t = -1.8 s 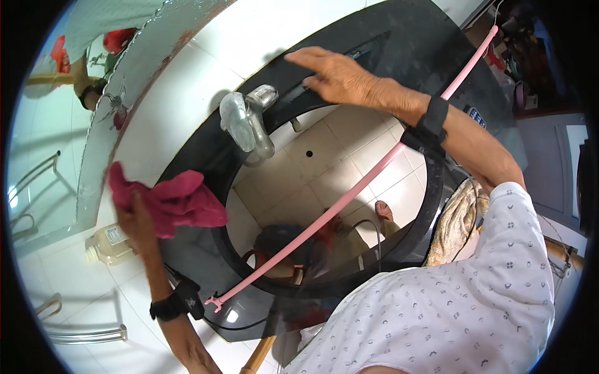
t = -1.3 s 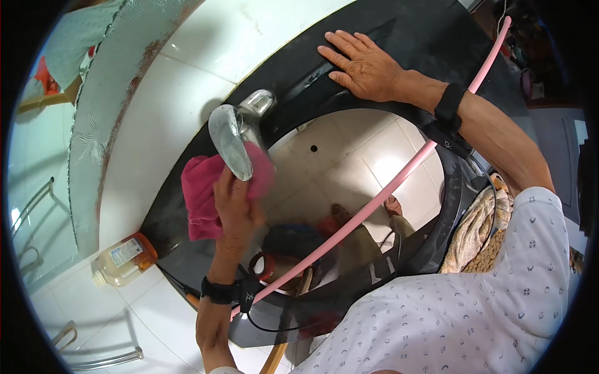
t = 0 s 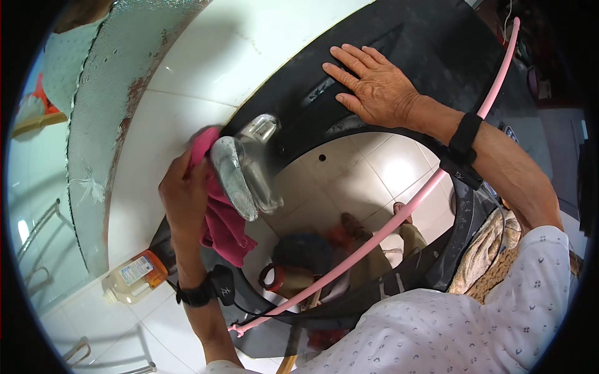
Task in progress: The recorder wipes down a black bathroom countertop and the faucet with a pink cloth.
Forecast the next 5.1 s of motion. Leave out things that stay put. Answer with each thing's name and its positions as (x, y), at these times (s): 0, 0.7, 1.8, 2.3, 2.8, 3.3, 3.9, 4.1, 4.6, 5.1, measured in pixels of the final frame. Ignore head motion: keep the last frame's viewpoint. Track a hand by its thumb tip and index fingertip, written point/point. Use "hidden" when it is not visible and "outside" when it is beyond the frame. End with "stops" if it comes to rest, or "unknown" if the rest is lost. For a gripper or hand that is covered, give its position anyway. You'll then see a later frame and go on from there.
pink cleaning cloth: (217, 208) (211, 199) (217, 193) (228, 223) (215, 188) (224, 206) (223, 197) (231, 204) (212, 211) (215, 200)
left hand: (204, 160)/(193, 144) (192, 144)/(221, 141) (203, 135)/(233, 134) (193, 200)/(192, 188) (204, 161)/(206, 138) (204, 173)/(206, 153) (210, 139)/(235, 133) (217, 159)/(233, 147) (174, 197)/(167, 182) (203, 175)/(206, 154)

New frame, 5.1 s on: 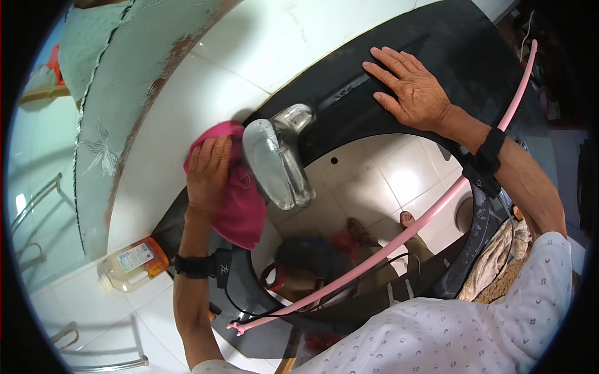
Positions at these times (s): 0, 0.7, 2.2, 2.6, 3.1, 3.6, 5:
pink cleaning cloth: (234, 187) (239, 193) (244, 201) (245, 201) (244, 205) (229, 197) (239, 193)
left hand: (224, 161)/(231, 138) (227, 155)/(229, 131) (226, 124)/(230, 145) (225, 124)/(230, 146) (236, 158)/(231, 146) (201, 160)/(199, 145) (229, 128)/(229, 131)

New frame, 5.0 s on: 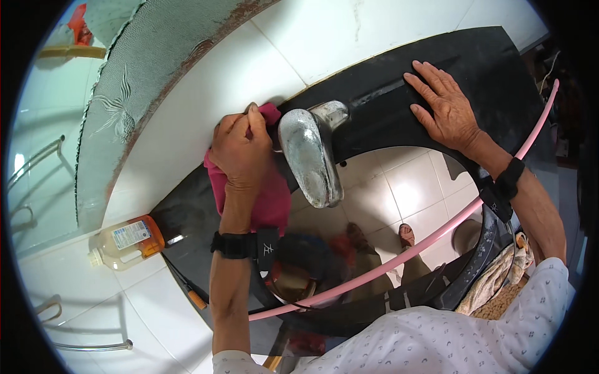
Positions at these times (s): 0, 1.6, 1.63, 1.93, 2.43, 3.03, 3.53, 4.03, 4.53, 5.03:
pink cleaning cloth: (256, 181) (257, 180) (257, 180) (260, 175) (263, 168) (220, 221) (228, 204) (248, 187) (222, 220) (217, 201)
left hand: (257, 112)/(256, 115) (254, 131)/(257, 115) (255, 131)/(258, 116) (258, 124)/(259, 109) (269, 134)/(277, 110) (205, 184)/(212, 164) (227, 163)/(237, 145) (261, 137)/(272, 118) (216, 165)/(213, 159) (270, 113)/(248, 134)

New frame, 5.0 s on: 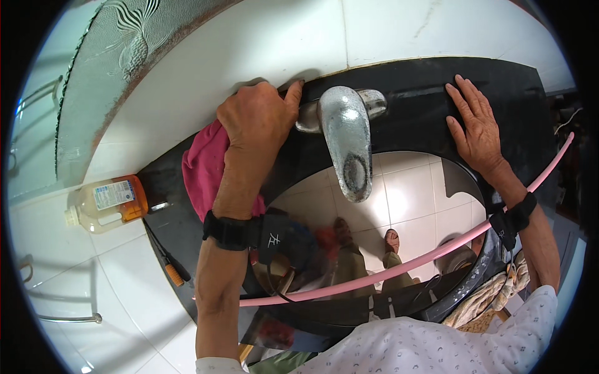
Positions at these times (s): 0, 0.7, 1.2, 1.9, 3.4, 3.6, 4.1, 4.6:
pink cleaning cloth: (215, 172) (230, 181) (179, 212) (181, 212) (189, 207) (213, 192) (175, 216) (176, 215)
left hand: (295, 86)/(265, 104) (252, 138)/(248, 121) (159, 173)/(158, 159) (173, 165)/(171, 152) (185, 159)/(181, 144) (243, 143)/(243, 125) (159, 168)/(156, 160) (160, 171)/(156, 162)

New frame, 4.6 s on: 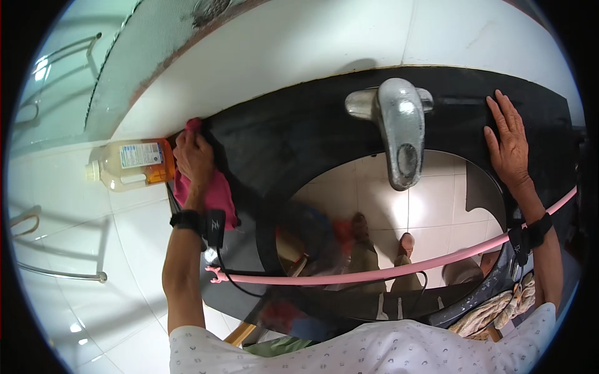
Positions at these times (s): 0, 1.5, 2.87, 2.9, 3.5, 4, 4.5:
pink cleaning cloth: (207, 182) (280, 160) (215, 181) (213, 181) (208, 182) (229, 206) (210, 200)
left hand: (198, 136)/(194, 127) (328, 161)/(338, 142) (209, 137)/(203, 126) (206, 135)/(200, 124) (190, 140)/(185, 135) (230, 161)/(223, 148) (216, 154)/(213, 141)

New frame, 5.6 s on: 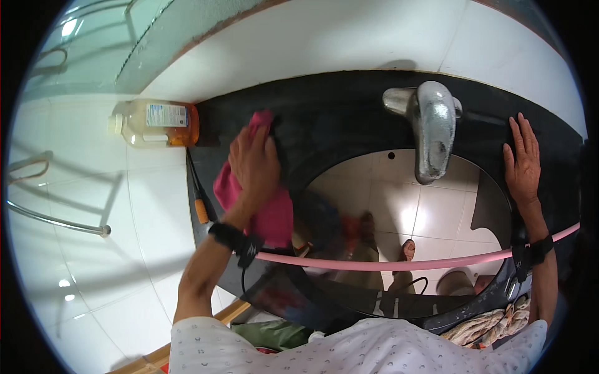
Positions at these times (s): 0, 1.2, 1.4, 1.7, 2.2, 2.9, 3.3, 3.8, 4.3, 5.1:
pink cleaning cloth: (256, 187) (246, 189) (285, 185) (262, 159) (226, 180) (256, 154) (275, 192) (252, 164) (286, 158) (294, 163)
left hand: (265, 140)/(261, 124) (245, 150)/(237, 138) (321, 149)/(319, 128) (273, 105)/(268, 91) (208, 142)/(201, 136) (271, 102)/(267, 88) (300, 155)/(295, 135) (253, 115)/(249, 102) (313, 119)/(313, 100) (340, 151)/(347, 132)

